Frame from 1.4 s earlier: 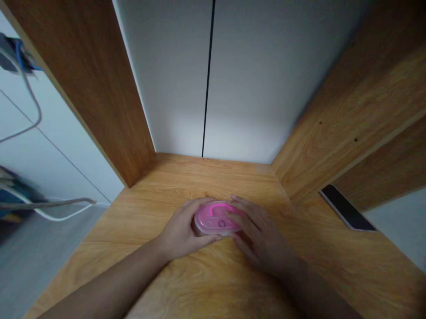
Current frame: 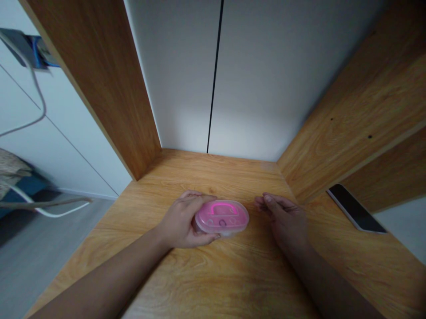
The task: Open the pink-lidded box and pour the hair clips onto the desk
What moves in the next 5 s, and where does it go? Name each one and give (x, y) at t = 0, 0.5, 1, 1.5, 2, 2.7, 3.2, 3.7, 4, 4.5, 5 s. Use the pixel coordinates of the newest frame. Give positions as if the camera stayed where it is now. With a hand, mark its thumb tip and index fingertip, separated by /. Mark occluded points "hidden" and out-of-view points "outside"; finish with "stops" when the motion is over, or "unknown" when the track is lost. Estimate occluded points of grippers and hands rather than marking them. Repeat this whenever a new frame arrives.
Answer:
clear plastic box with pink-handled lid: (222, 219) (222, 219) (223, 219) (227, 219) (228, 218) (224, 218) (227, 213) (225, 210) (225, 209) (225, 208) (225, 202)
pink oval tray: (222, 217) (222, 217) (223, 218) (227, 218) (228, 218) (224, 218) (227, 213) (225, 210) stops
small black hair tie: (223, 222) (222, 222) hidden hidden hidden hidden (224, 217) (224, 216) stops
left hand: (217, 239)/(218, 201) (217, 237)/(218, 200) (222, 241)/(223, 203) (225, 241)/(222, 194) (229, 239)/(227, 208) (224, 240)/(224, 203) (215, 230)/(213, 188) (213, 226)/(210, 185) (214, 226)/(210, 184) (214, 225)/(209, 182) (216, 224)/(202, 175)
right hand: (264, 196)/(262, 196) (265, 197)/(257, 193) (234, 237)/(227, 225) (240, 235)/(232, 229) (239, 234)/(229, 223) (240, 235)/(231, 225) (246, 227)/(243, 202) (247, 219)/(249, 205) (252, 215)/(253, 215) (261, 214)/(248, 211) (247, 212)/(246, 189)

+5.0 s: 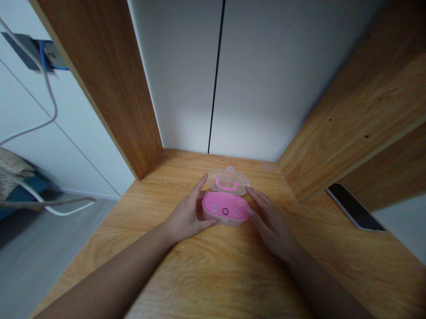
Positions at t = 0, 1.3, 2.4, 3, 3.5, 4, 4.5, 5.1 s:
clear plastic box with pink-handled lid: (226, 200) (228, 200) (227, 203) (238, 190) (245, 187) stops
pink oval tray: (226, 206) (230, 202) (208, 190) (187, 179) (193, 193) (191, 192) (206, 202) (194, 188)
bunch of hair clips: hidden hidden (227, 210) (237, 199) (242, 195) stops
small black hair tie: (225, 211) (228, 208) (211, 196) (189, 181) (192, 199) (196, 198) (208, 204) (208, 207)
left hand: (218, 222)/(204, 174) (219, 221)/(214, 184) (204, 202)/(195, 181) (180, 176)/(178, 175) (189, 188)/(184, 183) (187, 191)/(183, 187) (200, 208)/(193, 212) (189, 192)/(190, 192)
right hand: (248, 211)/(247, 188) (244, 216)/(244, 196) (237, 221)/(245, 191) (244, 209)/(256, 184) (248, 202)/(260, 182) stops

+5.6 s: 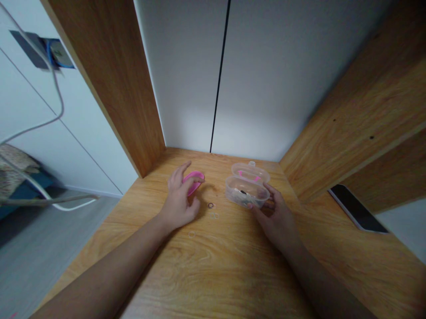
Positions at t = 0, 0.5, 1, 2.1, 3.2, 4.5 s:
clear plastic box with pink-handled lid: (248, 187) (248, 187) (247, 187) (239, 187) (237, 197) (237, 205)
bunch of hair clips: (244, 193) (244, 193) (244, 194) (239, 196) (233, 204) (234, 219)
left hand: (194, 198)/(202, 181) (192, 229)/(220, 203) (199, 217)/(209, 194) (203, 209)/(211, 208) (218, 217)/(219, 181) (214, 219)/(221, 200)
right hand: (251, 202)/(263, 184) (250, 202)/(263, 184) (250, 201)/(263, 183) (246, 206)/(254, 185) (251, 209)/(255, 184) (264, 216)/(257, 211)

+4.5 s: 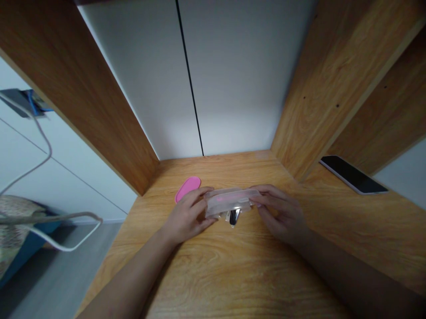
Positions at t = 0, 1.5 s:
clear plastic box with pink-handled lid: (231, 200) (225, 192)
left hand: (214, 219)/(216, 199) (211, 211)/(210, 186)
right hand: (258, 204)/(247, 201) (256, 199)/(246, 184)

